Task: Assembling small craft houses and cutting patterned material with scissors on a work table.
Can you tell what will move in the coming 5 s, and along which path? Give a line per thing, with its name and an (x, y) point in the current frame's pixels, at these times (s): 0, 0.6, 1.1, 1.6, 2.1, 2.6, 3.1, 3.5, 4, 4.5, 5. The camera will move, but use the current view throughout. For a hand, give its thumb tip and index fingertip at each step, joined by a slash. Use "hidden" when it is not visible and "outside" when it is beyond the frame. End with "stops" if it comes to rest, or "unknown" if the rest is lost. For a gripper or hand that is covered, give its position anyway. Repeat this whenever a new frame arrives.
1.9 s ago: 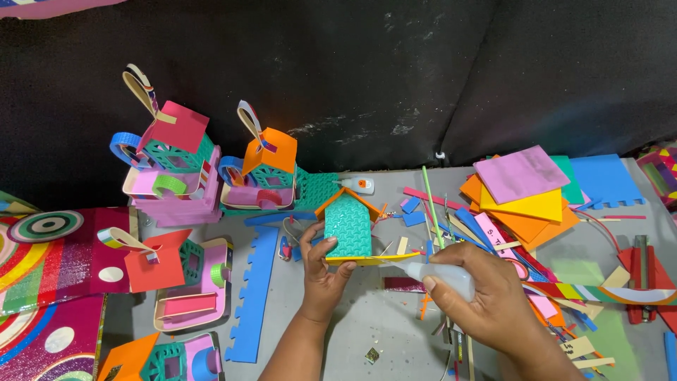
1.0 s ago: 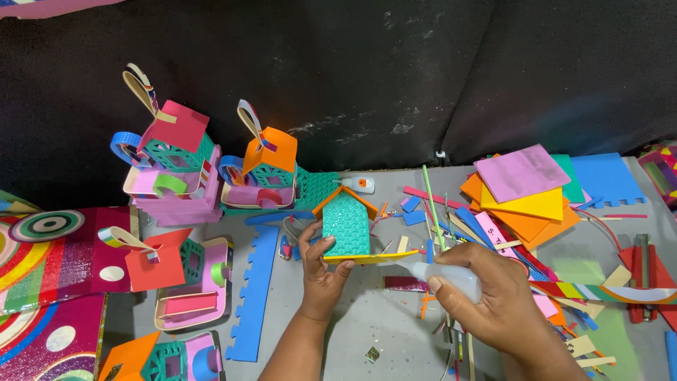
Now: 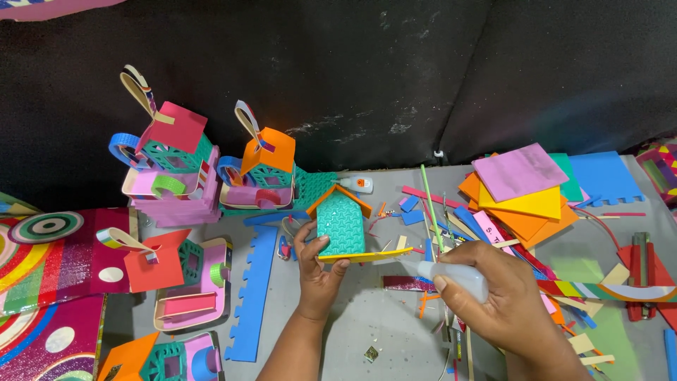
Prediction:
translucent glue squeeze bottle: (453, 278) (454, 277) (465, 277) (460, 276) (459, 277) (468, 278) (468, 276) (474, 276) stops
right hand: (439, 281)/(442, 263) (439, 282)/(442, 264) (450, 280)/(456, 262) (443, 282)/(449, 265) (444, 282)/(448, 264) (453, 282)/(460, 265) (453, 282)/(459, 264) (457, 281)/(463, 263) stops

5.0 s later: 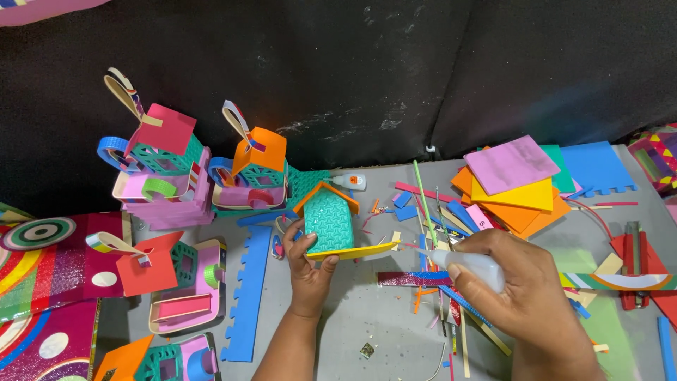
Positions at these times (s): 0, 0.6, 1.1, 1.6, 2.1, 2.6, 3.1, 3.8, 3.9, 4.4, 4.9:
translucent glue squeeze bottle: (469, 267) (487, 257) (410, 203) (396, 215) (394, 215) (394, 215) hidden hidden hidden hidden hidden
long glittery multicolored strip: (565, 280) (565, 280) (565, 280) (565, 280) (511, 285) (456, 284) (353, 284) (345, 280) (345, 280) (349, 279) (356, 275)
left hand: (334, 256)/(315, 239) (332, 255)/(313, 239) (322, 256)/(302, 239) (316, 250)/(310, 236) (311, 247)/(313, 239) (317, 250)/(326, 242) (339, 254)/(325, 244) (339, 253)/(325, 246) (339, 253)/(326, 246) (340, 252)/(331, 248) (340, 251)/(335, 252)
right hand: (453, 271)/(459, 255) (472, 259)/(479, 244) (407, 218)/(417, 199) (400, 231)/(403, 210) (410, 293)/(403, 277) (414, 257)/(404, 239) (364, 256)/(344, 248) (365, 254)/(342, 250) (364, 256)/(343, 251) (365, 255)/(343, 251) (380, 255)/(363, 239)

